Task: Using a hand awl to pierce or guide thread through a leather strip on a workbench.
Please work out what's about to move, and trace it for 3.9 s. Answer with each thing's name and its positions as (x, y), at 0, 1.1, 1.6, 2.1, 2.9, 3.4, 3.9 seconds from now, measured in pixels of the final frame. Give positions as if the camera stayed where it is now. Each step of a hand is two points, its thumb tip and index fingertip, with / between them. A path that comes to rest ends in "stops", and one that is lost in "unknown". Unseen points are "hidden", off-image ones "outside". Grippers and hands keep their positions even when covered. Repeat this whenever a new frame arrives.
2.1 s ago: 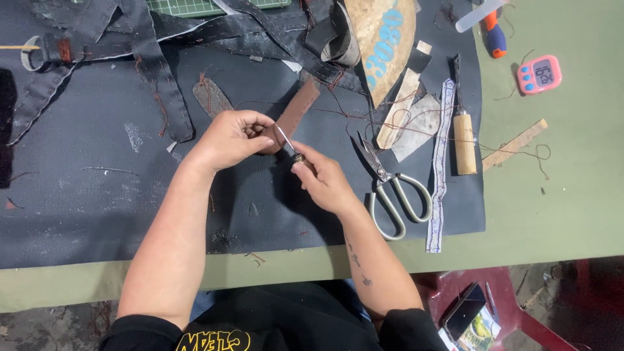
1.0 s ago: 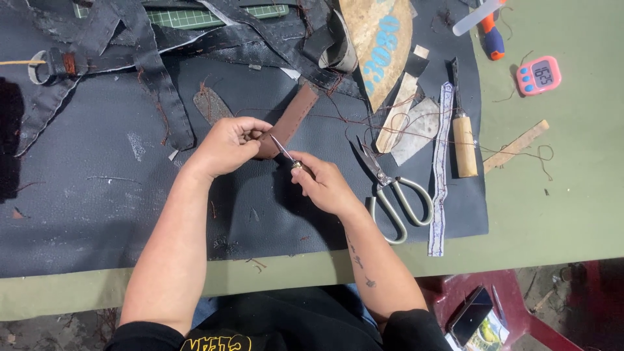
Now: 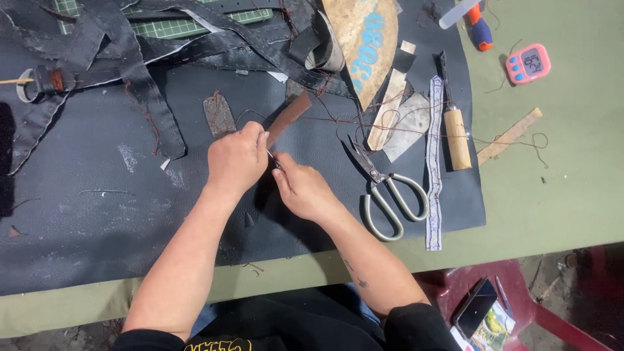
brown leather strip with gray backing: (268, 139) (272, 140) (270, 142) (262, 146) (238, 169) (239, 172) (233, 175)
long reddish-brown thread: (380, 126) (382, 126) (381, 128) (377, 127) (315, 136) (221, 166) (127, 196)
left hand: (263, 135)/(257, 138) (269, 139)/(264, 143) (264, 137)/(260, 121) (246, 148)/(245, 143) (189, 189)/(194, 187) unknown
right hand: (278, 172)/(274, 160) (277, 171)/(271, 155) (284, 159)/(275, 141) (283, 161)/(275, 143) (268, 182)/(262, 168) stops

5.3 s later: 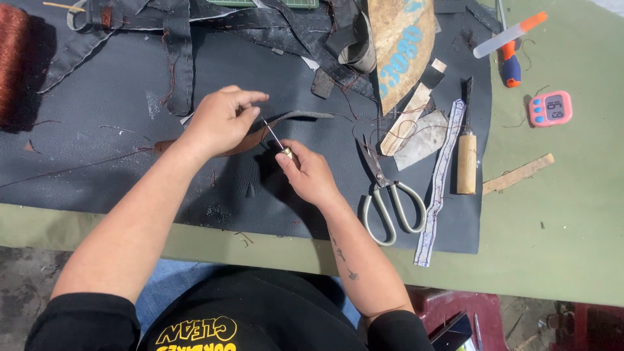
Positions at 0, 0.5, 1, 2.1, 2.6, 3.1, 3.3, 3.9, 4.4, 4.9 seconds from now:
brown leather strip with gray backing: (253, 139) (253, 141) (257, 139) (262, 124) (265, 126) (271, 132) (271, 135) (274, 132) stops
long reddish-brown thread: (146, 149) (216, 114) (283, 79) (285, 59) stops

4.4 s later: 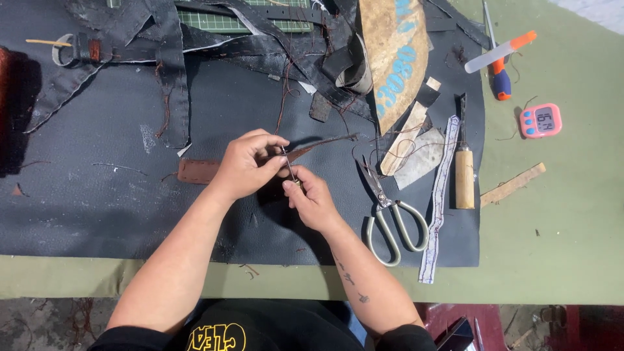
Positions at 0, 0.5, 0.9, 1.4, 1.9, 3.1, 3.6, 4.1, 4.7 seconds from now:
left hand: (281, 160)/(288, 146) (286, 162)/(293, 147) (288, 164)/(292, 152) (288, 163)/(286, 160) (285, 160)/(288, 156) (279, 161)/(283, 161) (274, 160)/(279, 165) (287, 168)/(296, 135) (290, 164)/(287, 137)

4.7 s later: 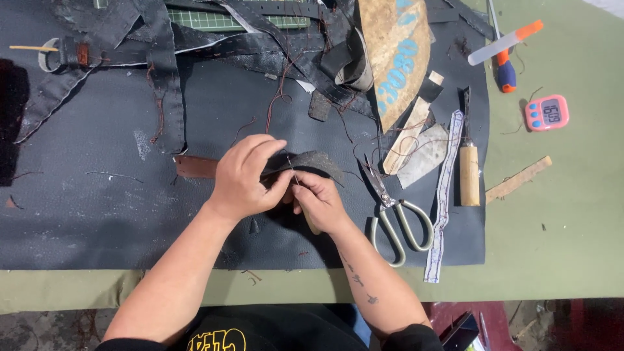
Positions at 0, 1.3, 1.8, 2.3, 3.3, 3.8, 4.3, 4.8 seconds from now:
wooden-handled stitching awl: (301, 194) (308, 208) (306, 209) (300, 210) (298, 196) (297, 195) stops
left hand: (289, 167)/(285, 140) (283, 175)/(284, 167) (283, 171)/(286, 171) (284, 160)/(286, 169) (283, 163)/(282, 155) (286, 159)/(289, 162) (278, 149)/(280, 156) (278, 151)/(278, 149)
right hand: (295, 186)/(283, 179) (304, 197)/(285, 181) (301, 197)/(286, 182) (294, 194)/(281, 179) (297, 191)/(298, 163) (284, 191)/(285, 164) (284, 192)/(282, 162) (291, 193)/(285, 165)

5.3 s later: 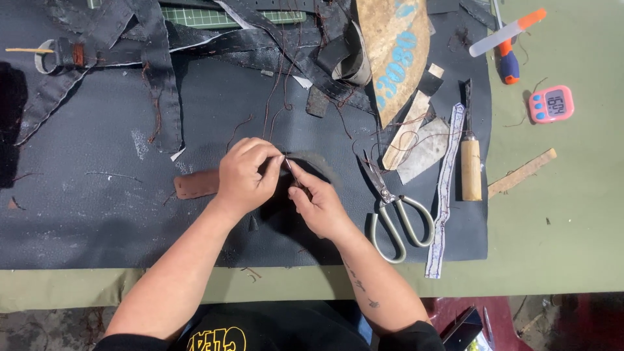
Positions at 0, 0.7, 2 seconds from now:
right hand: (294, 189)/(289, 160) (296, 186)/(286, 156) (289, 186)/(291, 175)

